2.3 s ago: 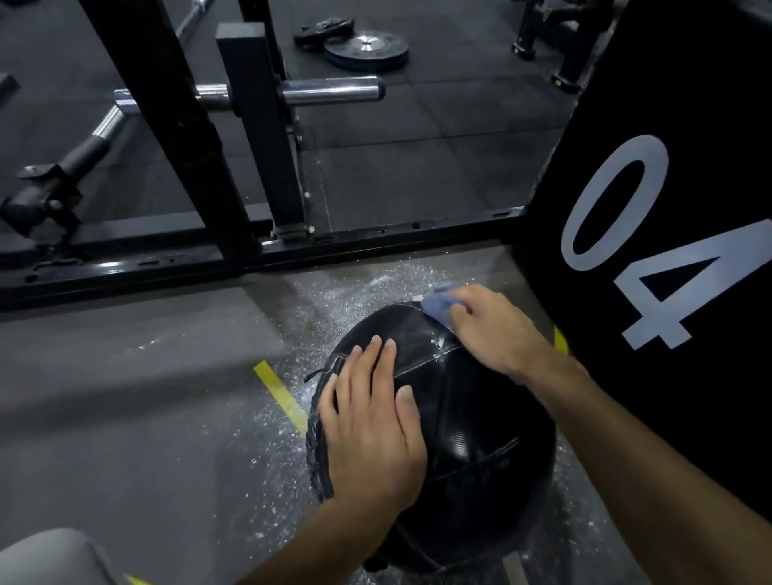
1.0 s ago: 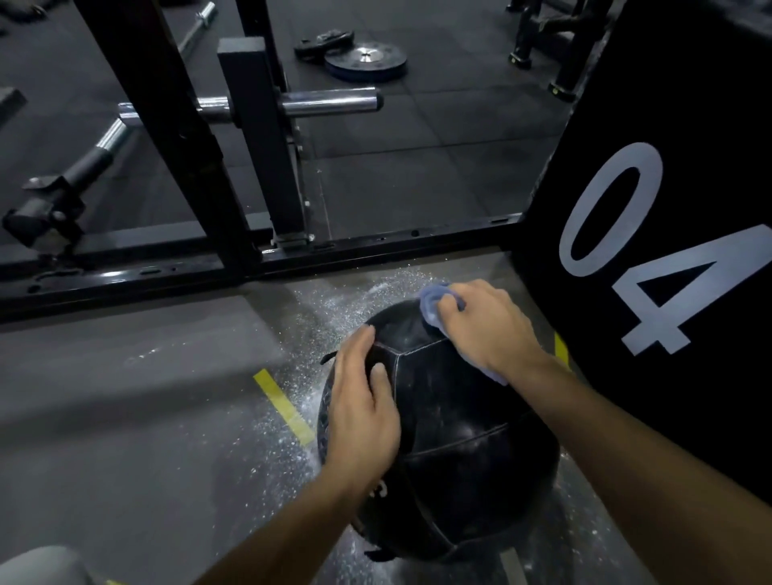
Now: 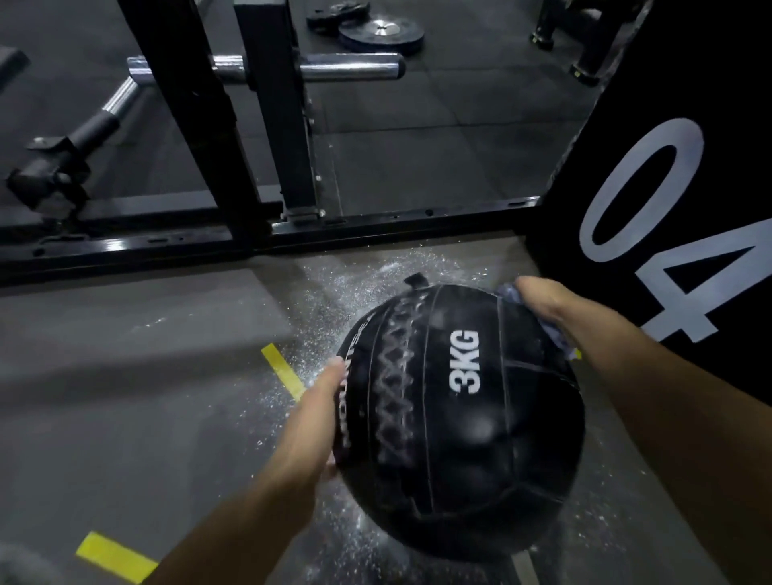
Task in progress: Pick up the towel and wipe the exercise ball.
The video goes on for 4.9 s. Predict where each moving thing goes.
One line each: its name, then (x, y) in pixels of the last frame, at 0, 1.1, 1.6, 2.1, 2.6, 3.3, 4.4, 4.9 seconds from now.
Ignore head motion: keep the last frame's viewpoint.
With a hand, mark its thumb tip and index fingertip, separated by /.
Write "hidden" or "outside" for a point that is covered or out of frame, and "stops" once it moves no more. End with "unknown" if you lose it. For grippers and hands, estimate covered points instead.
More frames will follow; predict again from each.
black medicine ball: (458, 422) (449, 353) (446, 365) (430, 403) (433, 373) (436, 383) (435, 373) (381, 407)
blue towel: (531, 311) (499, 260) (521, 298) (530, 323) (497, 282) (521, 308) (553, 346) (507, 389)
left hand: (338, 350)/(368, 372) (376, 270)/(366, 265) (329, 338)/(375, 349) (354, 319)/(348, 309) (365, 268)/(363, 260) (365, 289)/(364, 276) (320, 315)/(364, 335) (261, 346)/(275, 356)
right hand: (504, 288)/(508, 317) (509, 254)/(496, 277) (535, 269)/(511, 281) (529, 292)/(515, 313) (513, 264)/(491, 278) (517, 277)/(504, 302) (564, 310)/(535, 326) (494, 342)/(474, 362)

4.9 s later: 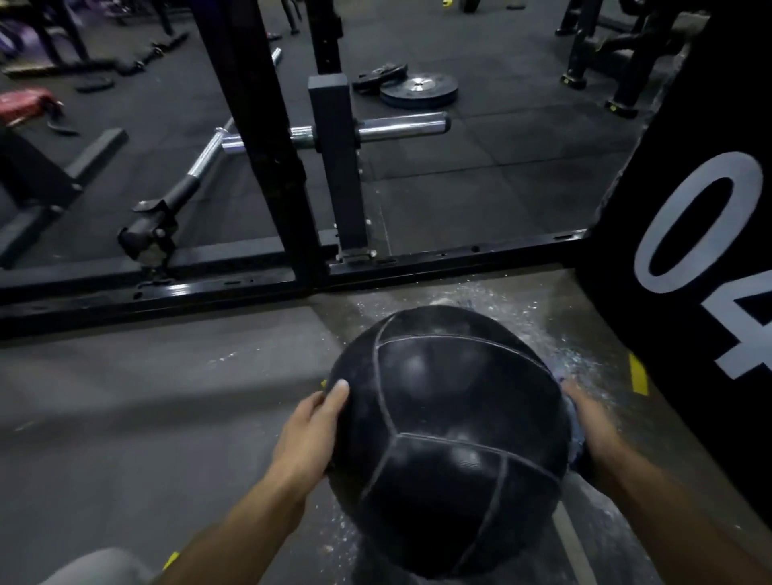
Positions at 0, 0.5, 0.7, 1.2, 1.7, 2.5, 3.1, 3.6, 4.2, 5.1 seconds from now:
black medicine ball: (448, 439) (476, 408) (479, 401) (492, 400) (500, 411) (519, 425) (523, 447) (565, 454) (533, 443) (491, 406)
blue towel: (573, 425) (615, 384) (605, 380) (620, 419) (588, 330) (488, 325) (503, 320) (602, 344) (642, 381) (579, 331)
left hand: (341, 377)/(348, 387) (368, 356)/(374, 365) (368, 366)/(401, 393) (405, 364)/(385, 345) (461, 398)/(409, 329) (521, 454)/(445, 352) (543, 526)/(458, 399) (402, 413)/(415, 441) (415, 376)/(449, 396) (477, 313)/(460, 290)
right hand: (556, 376)/(535, 397) (626, 353)/(599, 367) (616, 355)/(589, 360) (623, 388)/(602, 402) (584, 300)/(566, 326) (494, 306)/(491, 313) (505, 309)/(496, 324) (602, 340)/(607, 304) (652, 358)/(634, 330) (585, 312)/(568, 321)

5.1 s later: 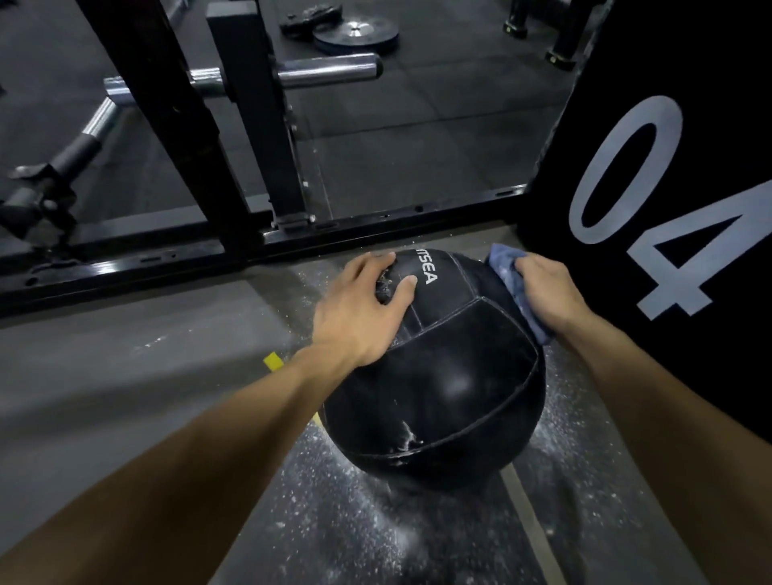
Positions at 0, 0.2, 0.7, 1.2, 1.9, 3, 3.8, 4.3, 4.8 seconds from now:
black medicine ball: (431, 368) (440, 357) (444, 355) (451, 326) (452, 321) (463, 344) (487, 375) (516, 375) (537, 364)
blue towel: (514, 285) (487, 281) (458, 234) (416, 328) (552, 311) (544, 294) (546, 278) (601, 317) (564, 263)
left hand: (410, 273)/(394, 251) (430, 250)/(404, 240) (432, 294)/(424, 260) (429, 231)/(435, 228) (431, 232)/(435, 226) (452, 273)/(453, 259) (523, 342)/(516, 314) (506, 341)/(464, 278) (465, 268)/(431, 249)
right hand: (519, 265)/(504, 276) (499, 264)/(478, 257) (474, 233)/(466, 249) (398, 377)/(400, 325) (561, 295)/(541, 297) (545, 294)/(532, 285) (549, 258)/(535, 276) (619, 295)/(600, 324) (576, 254)/(557, 246)

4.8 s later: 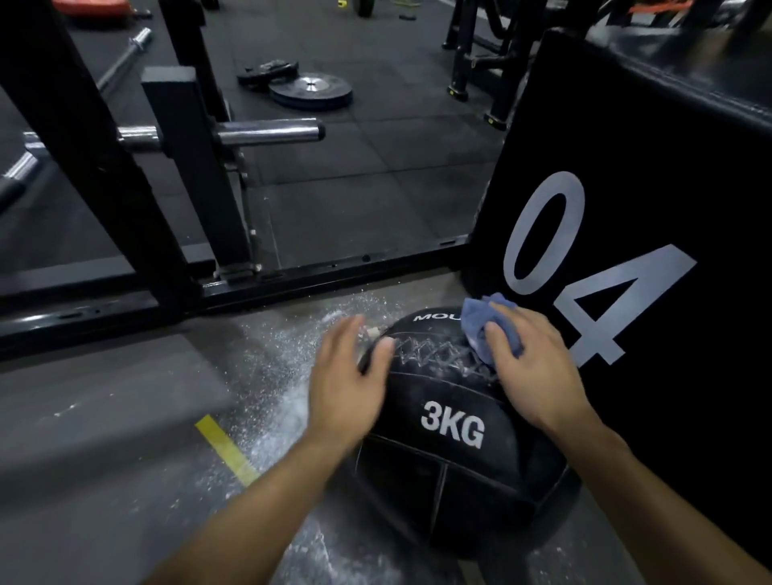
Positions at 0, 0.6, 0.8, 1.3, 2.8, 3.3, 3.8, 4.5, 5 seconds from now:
black medicine ball: (466, 431) (434, 445) (411, 446) (423, 447) (415, 414) (400, 393) (403, 392) (393, 396) (393, 396)
blue towel: (487, 327) (527, 377) (491, 363) (360, 339) (424, 368) (463, 425) (474, 405) (512, 381) (523, 349)
left hand: (394, 334)/(365, 311) (337, 360)/(365, 391) (324, 372)/(313, 354) (363, 375)/(360, 355) (377, 312)/(376, 324) (351, 289)/(350, 298) (334, 299)/(333, 311) (317, 343)/(318, 345) (444, 363)/(454, 347)
right hand: (495, 321)/(482, 309) (528, 352)/(508, 361) (489, 342)/(473, 355) (361, 338)/(359, 337) (417, 405)/(414, 359) (427, 457)/(436, 410) (456, 439)/(466, 391) (513, 365)/(501, 371) (552, 316)/(517, 311)

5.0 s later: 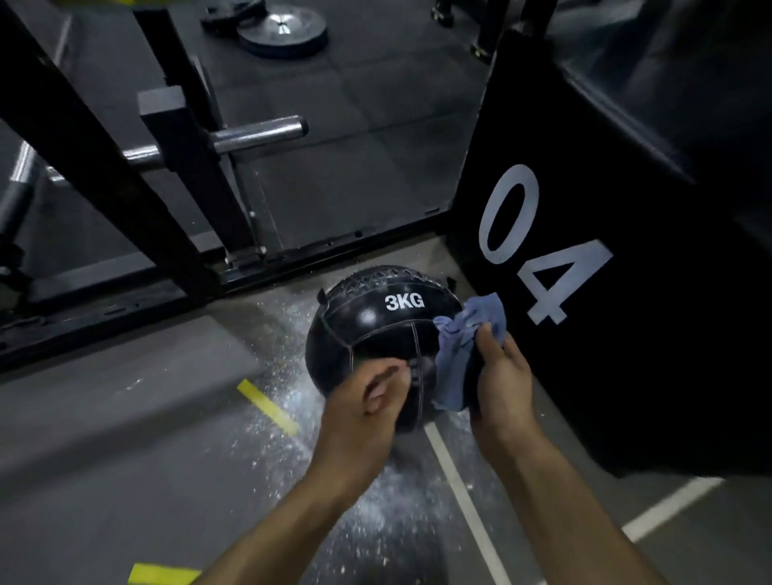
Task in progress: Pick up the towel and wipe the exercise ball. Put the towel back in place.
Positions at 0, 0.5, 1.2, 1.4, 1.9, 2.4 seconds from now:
blue towel: (463, 350) outside outside outside outside outside
right hand: (482, 329)/(462, 323) outside/(635, 4) outside outside outside outside

